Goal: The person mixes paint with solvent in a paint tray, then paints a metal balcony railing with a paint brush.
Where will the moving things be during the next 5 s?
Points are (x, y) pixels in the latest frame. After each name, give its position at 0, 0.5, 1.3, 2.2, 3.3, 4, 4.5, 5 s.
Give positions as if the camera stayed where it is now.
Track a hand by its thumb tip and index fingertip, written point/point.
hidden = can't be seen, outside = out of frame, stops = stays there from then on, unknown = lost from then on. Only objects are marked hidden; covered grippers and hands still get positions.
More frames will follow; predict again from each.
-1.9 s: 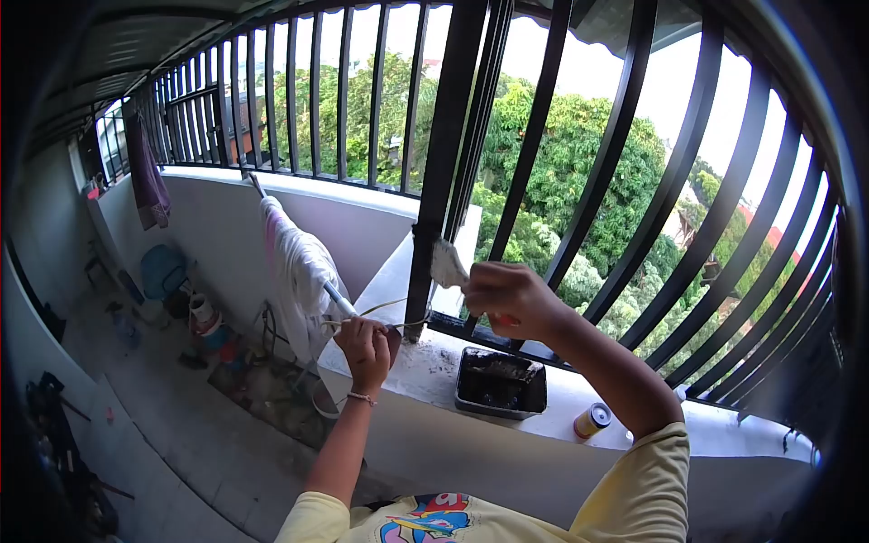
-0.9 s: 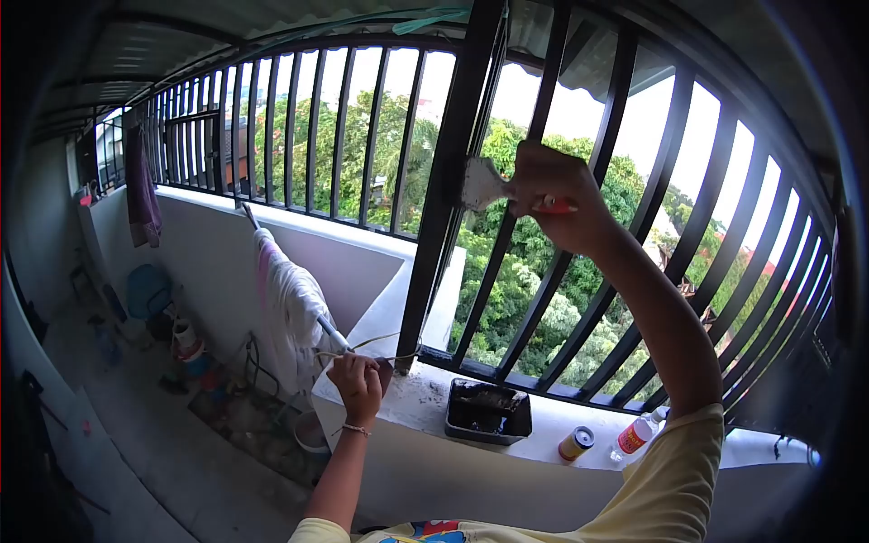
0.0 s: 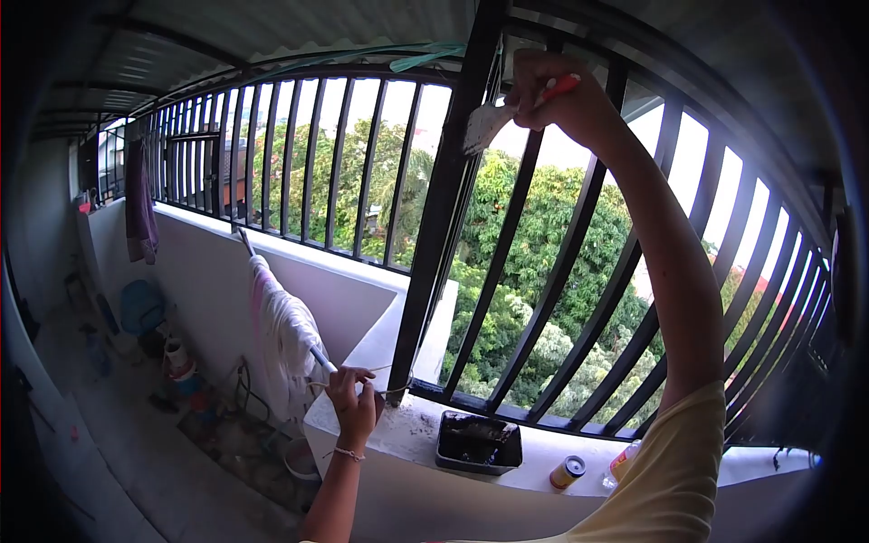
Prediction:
paint brush with red handle: (502, 115) outside outside (558, 11) (542, 11) (535, 69) (547, 63) (548, 62)
left hand: (366, 384)/(370, 380) (365, 388)/(367, 384) (353, 390)/(354, 387) (378, 393)/(382, 393) (386, 410)/(389, 410) (382, 417)/(384, 417) (367, 419)/(372, 418) (363, 421)/(366, 421)
right hand: (515, 120)/(524, 106) (514, 42)/(520, 30) outside (572, 31)/(582, 20) (529, 15)/(526, 19) (536, 60)/(546, 52) (535, 57)/(542, 52) (536, 46)/(546, 36)

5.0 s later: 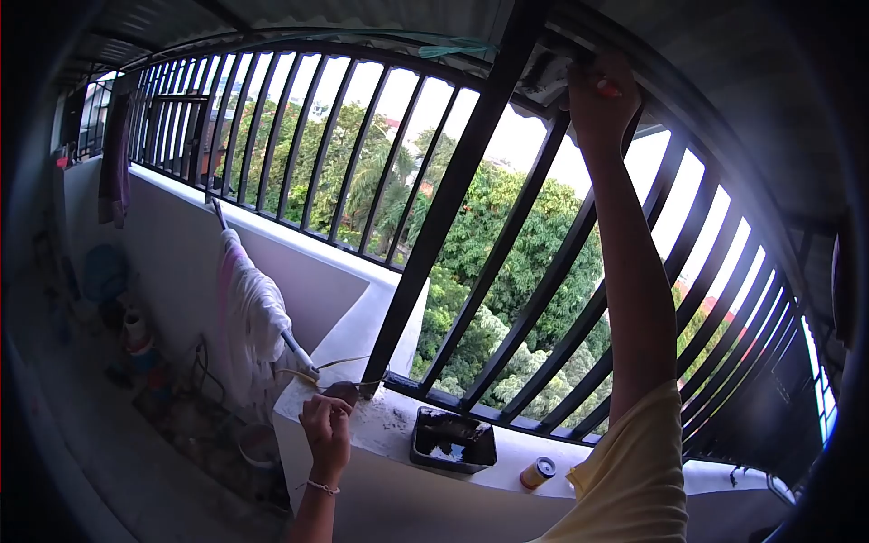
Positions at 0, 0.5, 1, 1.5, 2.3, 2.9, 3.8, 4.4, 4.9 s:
paint brush with red handle: (581, 80) (570, 70) (591, 74) (465, 290) (388, 390) (422, 405) (376, 419) (365, 417) (364, 418)
brown block with wire: (341, 396) (341, 396) (341, 396) (341, 396) (341, 396) (340, 387) (329, 361) stops
left hand: (341, 413)/(345, 414) (337, 417)/(339, 416) (332, 416)/(337, 415) (332, 410)/(335, 408) (328, 401)/(330, 395) (343, 393)/(338, 366) (338, 374)/(316, 339) stops
right hand: (572, 63)/(586, 57) (576, 49)/(584, 37) (595, 62)/(611, 58) (471, 294)/(490, 339) (392, 420)/(395, 417) (417, 423)/(433, 422) (369, 438)/(367, 435) (362, 432)/(363, 435) (364, 444)/(362, 438)

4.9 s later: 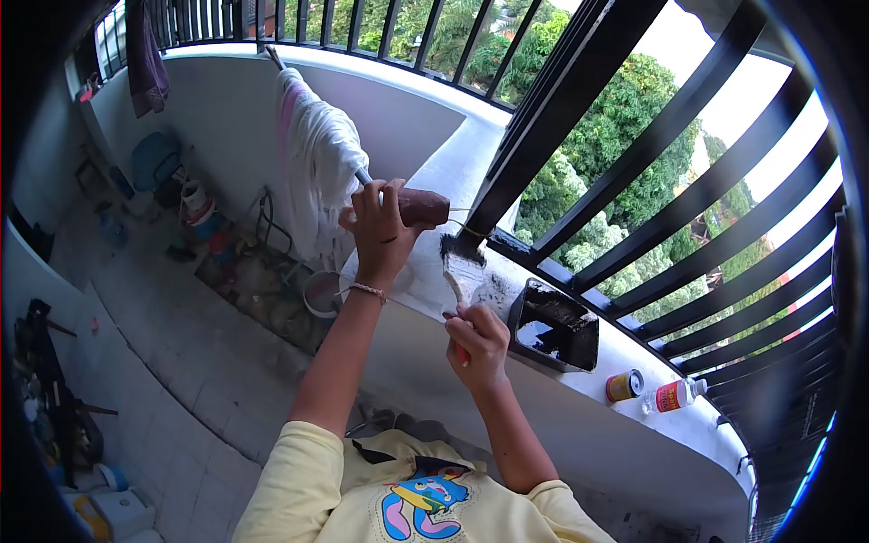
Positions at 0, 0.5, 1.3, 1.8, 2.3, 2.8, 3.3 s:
paint brush with red handle: (463, 295) (463, 285) (484, 284) (540, 296) (612, 362) (661, 406) (634, 357)
brown block with wire: (420, 208) (420, 206) (419, 206) (421, 207) (425, 216) (450, 262) (472, 274)
left hand: (426, 223)/(400, 182) (428, 224)/(398, 183) (429, 225)/(399, 185) (428, 223)/(401, 185) (431, 233)/(418, 197) (454, 291)/(436, 249) (531, 368)/(514, 282)
right hand: (457, 328)/(457, 324) (464, 307)/(469, 312) (484, 306)/(486, 308) (528, 319)/(539, 335) (597, 374)/(611, 398) (660, 418)/(667, 439) (646, 346)/(652, 355)

